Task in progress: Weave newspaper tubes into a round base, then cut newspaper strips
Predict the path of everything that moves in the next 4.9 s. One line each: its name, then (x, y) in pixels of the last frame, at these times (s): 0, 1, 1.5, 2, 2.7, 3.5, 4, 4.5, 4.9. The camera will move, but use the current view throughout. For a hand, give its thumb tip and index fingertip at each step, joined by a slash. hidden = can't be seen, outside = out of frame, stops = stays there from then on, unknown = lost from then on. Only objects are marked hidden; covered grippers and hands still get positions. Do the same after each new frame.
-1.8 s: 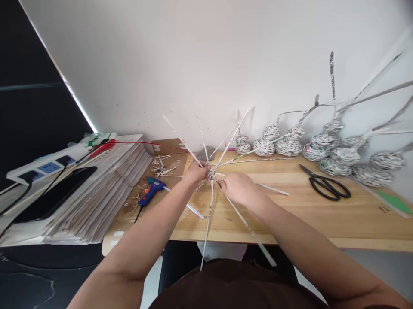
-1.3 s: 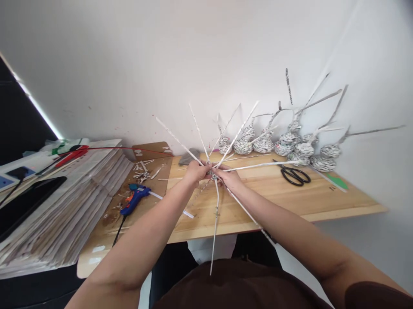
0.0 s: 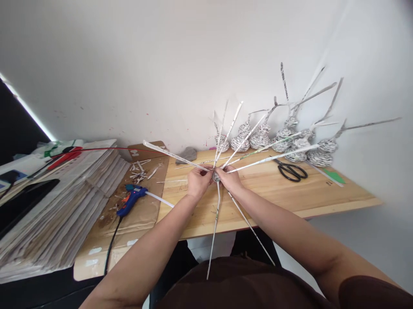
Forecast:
woven newspaper base with spokes: (216, 176) (211, 178) (212, 177) (211, 177) (219, 171) (226, 170) (218, 160) (226, 174) (227, 176)
left hand: (214, 171)/(214, 168) (207, 172)/(206, 170) (212, 170)/(207, 169) (211, 170)/(206, 170) (204, 164)/(204, 164) (231, 165)/(223, 162) (219, 158)/(214, 155) (227, 170)/(223, 166) (229, 172)/(222, 168)
right hand: (213, 167)/(216, 172) (208, 168)/(211, 174) (209, 165)/(212, 172) (208, 169)/(209, 172) (212, 164)/(215, 168) (224, 165)/(227, 166) (238, 164)/(246, 177) (225, 164)/(225, 168) (226, 165)/(227, 169)

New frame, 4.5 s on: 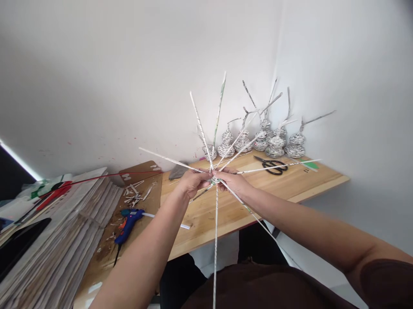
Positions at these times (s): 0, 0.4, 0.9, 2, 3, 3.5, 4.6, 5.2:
woven newspaper base with spokes: (215, 179) (216, 182) (217, 182) (221, 182) (225, 176) (225, 174) (222, 163) (216, 170)
left hand: (215, 176)/(211, 173) (217, 177)/(211, 176) (216, 177)/(210, 178) (217, 178)/(216, 177) (224, 170)/(221, 174) (221, 166)/(219, 172) (222, 160)/(214, 155) (218, 166)/(208, 161)
right hand: (212, 171)/(213, 175) (213, 172)/(215, 175) (212, 171)/(217, 177) (216, 173)/(219, 180) (221, 166)/(226, 173) (220, 163)/(225, 170) (213, 152)/(220, 160) (205, 160)/(214, 165)

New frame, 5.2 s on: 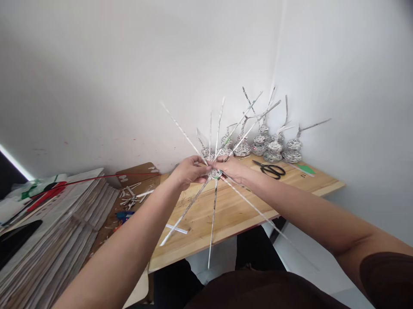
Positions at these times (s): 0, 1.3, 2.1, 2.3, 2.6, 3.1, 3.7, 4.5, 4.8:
woven newspaper base with spokes: (216, 173) (212, 183) (212, 184) (210, 182) (205, 178) (212, 178) stops
left hand: (218, 169)/(208, 163) (210, 181)/(207, 178) (210, 183)/(208, 180) (207, 181)/(205, 177) (203, 177)/(199, 174) (210, 177)/(207, 173) (212, 177)/(209, 174) stops
right hand: (205, 162)/(213, 167) (208, 172)/(214, 176) (210, 180)/(212, 180) (216, 178)/(215, 179) (231, 160)/(229, 167) (209, 170)/(211, 174) (211, 171)/(215, 173) stops

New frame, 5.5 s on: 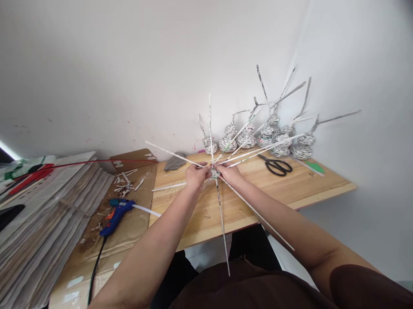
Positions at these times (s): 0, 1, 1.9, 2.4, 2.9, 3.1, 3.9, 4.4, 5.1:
woven newspaper base with spokes: (215, 172) (215, 163) (215, 170) (215, 169) (214, 168) (214, 167) (210, 160) (213, 161) (217, 163)
left hand: (211, 166)/(206, 164) (198, 155)/(200, 164) (211, 159)/(207, 160) (214, 162)/(210, 161) (214, 164)/(210, 164) (214, 163)/(210, 164) (207, 157)/(204, 156) (214, 158)/(209, 157) (218, 159)/(213, 157)
right hand: (210, 165)/(213, 169) (211, 156)/(215, 161) (211, 163)/(212, 164) (212, 164)/(212, 163) (212, 160)/(215, 163) (212, 157)/(214, 161) (216, 151)/(212, 155) (213, 156)/(215, 160) (215, 155)/(215, 158)

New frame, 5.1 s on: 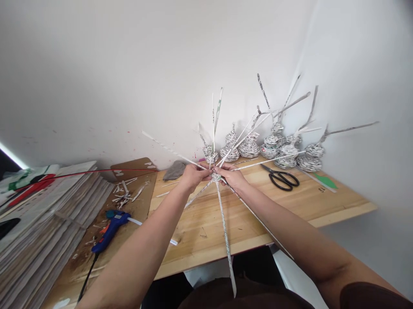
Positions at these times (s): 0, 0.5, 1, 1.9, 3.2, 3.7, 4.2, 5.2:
right hand: (213, 167)/(214, 169) (214, 167)/(217, 170) (213, 169)/(214, 172) (214, 166)/(218, 174) (215, 168)/(217, 173) (218, 162)/(225, 170) (213, 169)/(219, 176) (212, 172)/(214, 179)

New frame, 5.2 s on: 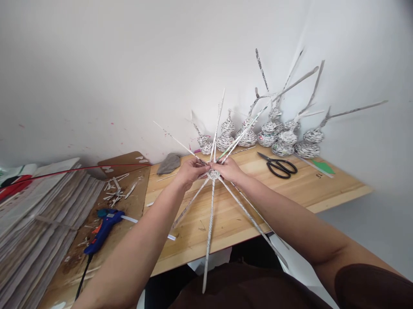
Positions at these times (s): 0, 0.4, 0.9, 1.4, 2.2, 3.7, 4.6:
woven newspaper base with spokes: (214, 173) (212, 171) (213, 170) (204, 165) (210, 167) (213, 168) (215, 169)
left hand: (213, 166)/(206, 165) (214, 167)/(205, 166) (213, 164)/(207, 165) (205, 161)/(200, 162) (211, 161)/(205, 161) (214, 159)/(208, 163) (214, 162)/(209, 161)
right hand: (209, 164)/(211, 171) (210, 165)/(212, 165) (209, 162)/(213, 162) (212, 156)/(212, 157) (208, 159)/(214, 163) (212, 161)/(213, 163) (211, 158)/(215, 165)

